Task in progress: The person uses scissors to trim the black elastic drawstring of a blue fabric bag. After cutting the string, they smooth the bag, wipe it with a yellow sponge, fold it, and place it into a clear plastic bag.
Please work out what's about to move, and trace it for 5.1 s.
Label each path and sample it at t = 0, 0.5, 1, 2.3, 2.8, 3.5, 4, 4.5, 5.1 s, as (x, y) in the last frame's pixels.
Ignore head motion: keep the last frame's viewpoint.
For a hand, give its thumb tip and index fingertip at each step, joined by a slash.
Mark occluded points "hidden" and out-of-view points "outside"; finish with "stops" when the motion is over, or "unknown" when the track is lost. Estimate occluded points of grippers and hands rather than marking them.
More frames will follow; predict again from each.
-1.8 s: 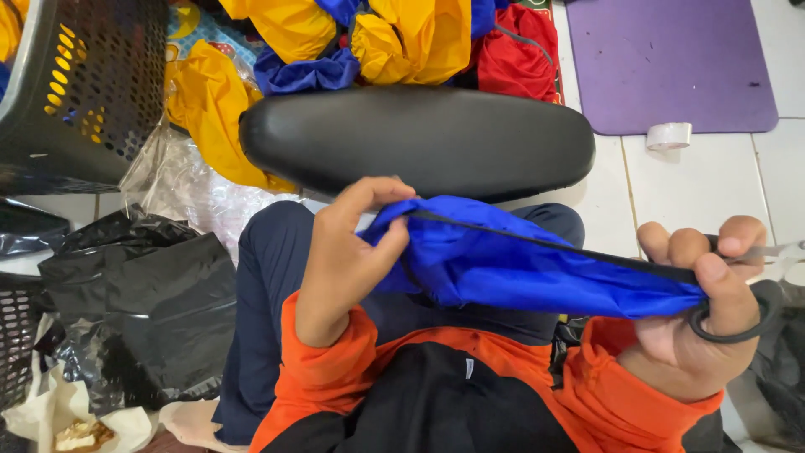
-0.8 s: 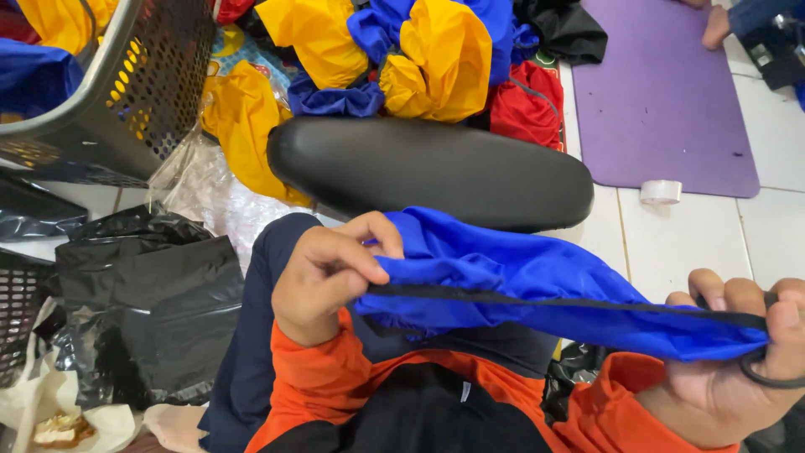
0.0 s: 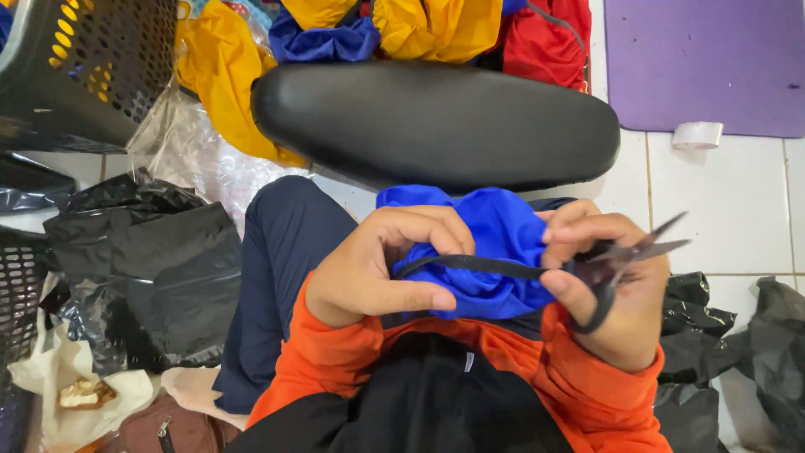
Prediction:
blue fabric bag with black elastic: (484, 252) (498, 273) (499, 285) (569, 265) (561, 303) (537, 304) (462, 263) (475, 279) (476, 284)
black-handled scissors: (610, 264) (696, 288) (760, 296) outside outside outside (607, 385) (568, 394) (563, 391)
left hand: (448, 306)/(449, 277) (440, 277)/(466, 270) (415, 269)/(418, 258) (488, 242)/(518, 205) (452, 264)/(456, 256) (473, 283)/(476, 293) (479, 287)/(489, 300) (497, 307)/(501, 322) (503, 307)/(493, 330)
right hand: (541, 282)/(561, 241) (611, 309)/(635, 273) (728, 304)/(756, 261) (775, 318)/outside unknown

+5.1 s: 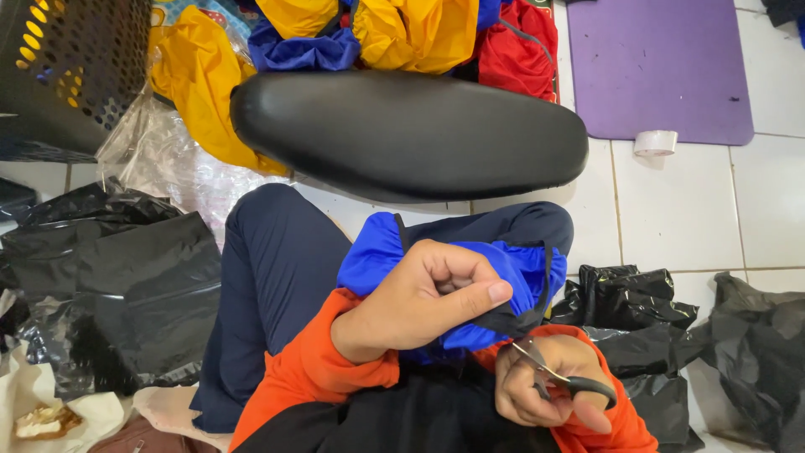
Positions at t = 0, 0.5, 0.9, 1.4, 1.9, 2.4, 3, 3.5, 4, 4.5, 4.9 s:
black-handled scissors: (556, 375) (545, 371) (558, 361) (557, 355) (553, 350) (554, 348) (555, 347) (569, 351) (565, 350) (569, 352) (560, 350)
left hand: (499, 295)/(490, 317) (496, 308)/(482, 325) (497, 302)/(484, 321) (501, 305)/(488, 324) (501, 305)/(485, 324) (499, 304)/(483, 325) (505, 305)/(493, 323) (505, 299)/(489, 320) (507, 300)/(491, 318) (506, 302)/(493, 321) (511, 307)/(498, 326)
right hand: (611, 420)/(562, 411) (577, 421)/(551, 403) (580, 411)/(562, 390) (581, 409)/(567, 385) (571, 406)/(561, 382) (569, 399)/(563, 383) (567, 398)/(567, 383) (590, 402)/(572, 382) (589, 405)/(572, 382) stops

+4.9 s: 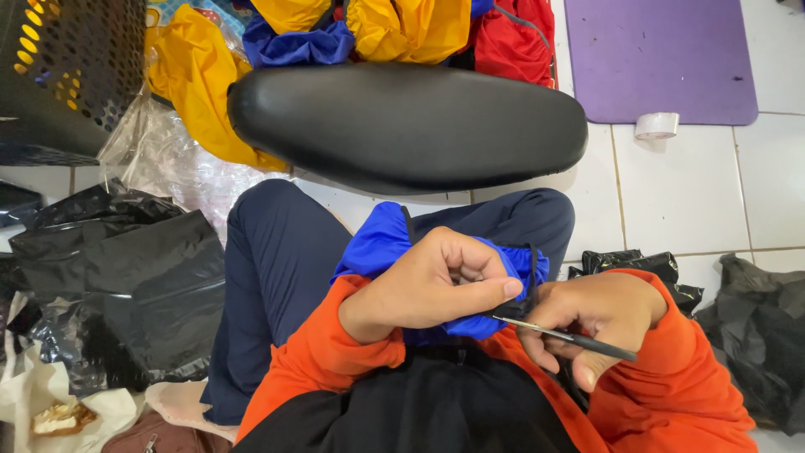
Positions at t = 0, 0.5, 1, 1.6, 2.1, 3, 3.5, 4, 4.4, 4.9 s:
blue fabric bag with black elastic: (459, 262) (463, 262) (462, 259) (451, 258) (445, 275) (438, 258) (435, 253) (438, 255) (435, 240) (520, 212)
black-handled scissors: (560, 335) (558, 333) (552, 333) (626, 305) (605, 266) (577, 334) (579, 301) (683, 265) (608, 268) (720, 286)
left hand: (509, 292)/(496, 312) (507, 292)/(496, 312) (506, 289)/(495, 309) (490, 264)/(486, 281) (486, 276)/(482, 255) (487, 282)/(493, 272) (487, 284)/(499, 274) (486, 284)/(502, 275) (508, 290)/(498, 251) (424, 233)/(437, 197)
right hand: (587, 389)/(566, 369) (585, 386)/(565, 368) (570, 381)/(566, 364) (559, 333)/(570, 293) (513, 256)/(548, 243) (513, 348)/(526, 300) (519, 278)/(526, 263) (600, 253)/(643, 215) (535, 250)/(570, 204) (667, 219)/(748, 233)

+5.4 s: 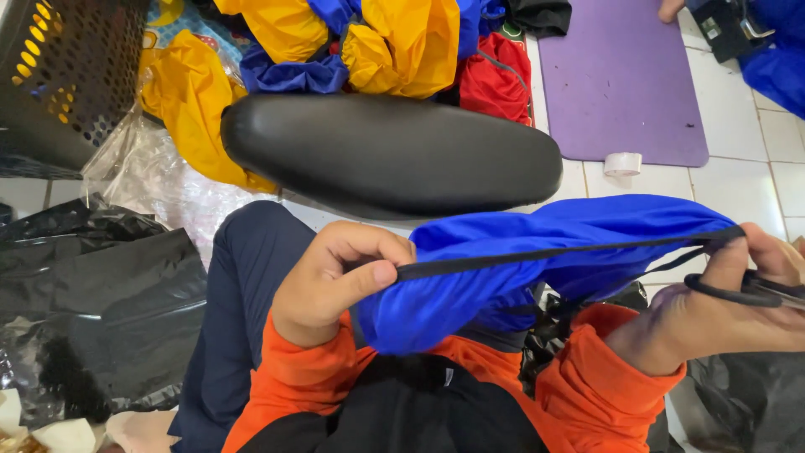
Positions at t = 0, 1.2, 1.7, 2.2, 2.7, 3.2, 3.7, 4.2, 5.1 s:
blue fabric bag with black elastic: (528, 258) (463, 266) (471, 247) (491, 231) (473, 237) (457, 216) (435, 197) (435, 199) (448, 274)
black-handled scissors: (755, 292) (684, 260) (695, 338) (724, 297) (668, 309) (614, 300) (500, 288) (529, 305) (578, 302)
left hand: (393, 274)/(405, 282) (405, 298)/(428, 291) (366, 215)/(331, 202) (390, 227)/(415, 190) (443, 233)/(498, 194) (432, 264)/(483, 183) (406, 241)/(425, 155) (419, 248)/(431, 164) (473, 294)/(490, 264)
right hand: (738, 235)/(751, 241) (639, 221)/(679, 232) (661, 360)/(691, 337) (692, 252)/(736, 273) (639, 326)/(645, 268) (562, 309)/(569, 264) (440, 295)/(468, 269) (470, 299)/(489, 290) (533, 319)/(552, 300)

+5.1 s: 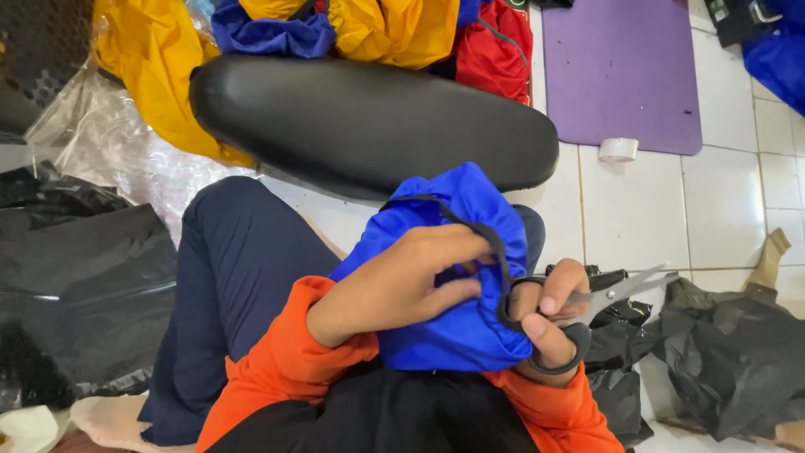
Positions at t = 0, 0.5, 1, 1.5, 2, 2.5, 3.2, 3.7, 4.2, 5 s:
blue fabric bag with black elastic: (447, 271) (434, 262) (428, 264) (443, 285) (450, 297) (444, 287) (440, 290) stops
black-handled scissors: (581, 308) (606, 317) (689, 330) (689, 290) (679, 279) (586, 352) (539, 310) (535, 307) stops
left hand: (472, 295)/(494, 264) (382, 213)/(383, 183) (361, 179)/(356, 124) (494, 313)/(503, 286) (490, 308)/(510, 295) (483, 288)/(497, 276) (484, 287)/(501, 276) (483, 284)/(500, 273) (485, 284)/(499, 278) (485, 285)/(500, 280)
right hand: (532, 322)/(554, 304) (527, 311)/(572, 287) (615, 343)/(647, 320) (648, 297)/(669, 266) (606, 262)/(640, 237) (513, 353)/(534, 293) (515, 288)/(527, 249) (522, 283)/(523, 245) (518, 284)/(522, 246) (522, 292)/(519, 249)

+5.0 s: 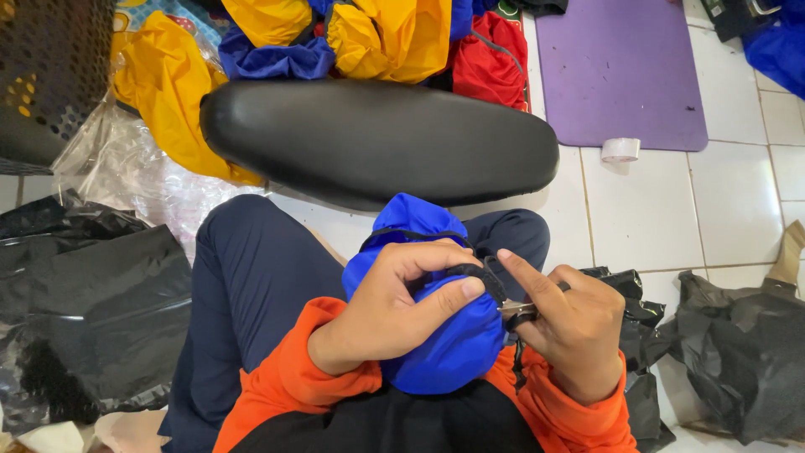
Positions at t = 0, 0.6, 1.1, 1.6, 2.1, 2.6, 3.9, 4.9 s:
blue fabric bag with black elastic: (428, 298) (429, 297) (429, 296) (395, 278) (392, 279) (390, 274) (395, 275) (398, 277)
black-handled scissors: (525, 310) (521, 304) (558, 343) (531, 319) (530, 313) (535, 325) (519, 331) (512, 331)
left hand: (472, 289)/(486, 283) (475, 280)/(489, 285) (481, 302)/(491, 297) (475, 315)/(484, 296) (480, 314)/(486, 298) (482, 318)/(489, 300) (481, 330)/(493, 316) (482, 335)/(489, 315)
right hand: (516, 295)/(507, 254) (498, 282)/(503, 246) (489, 358)/(511, 288) (522, 318)/(516, 276) (517, 311)/(513, 272) (504, 322)/(515, 282) (498, 337)/(507, 307) (481, 348)/(500, 313)

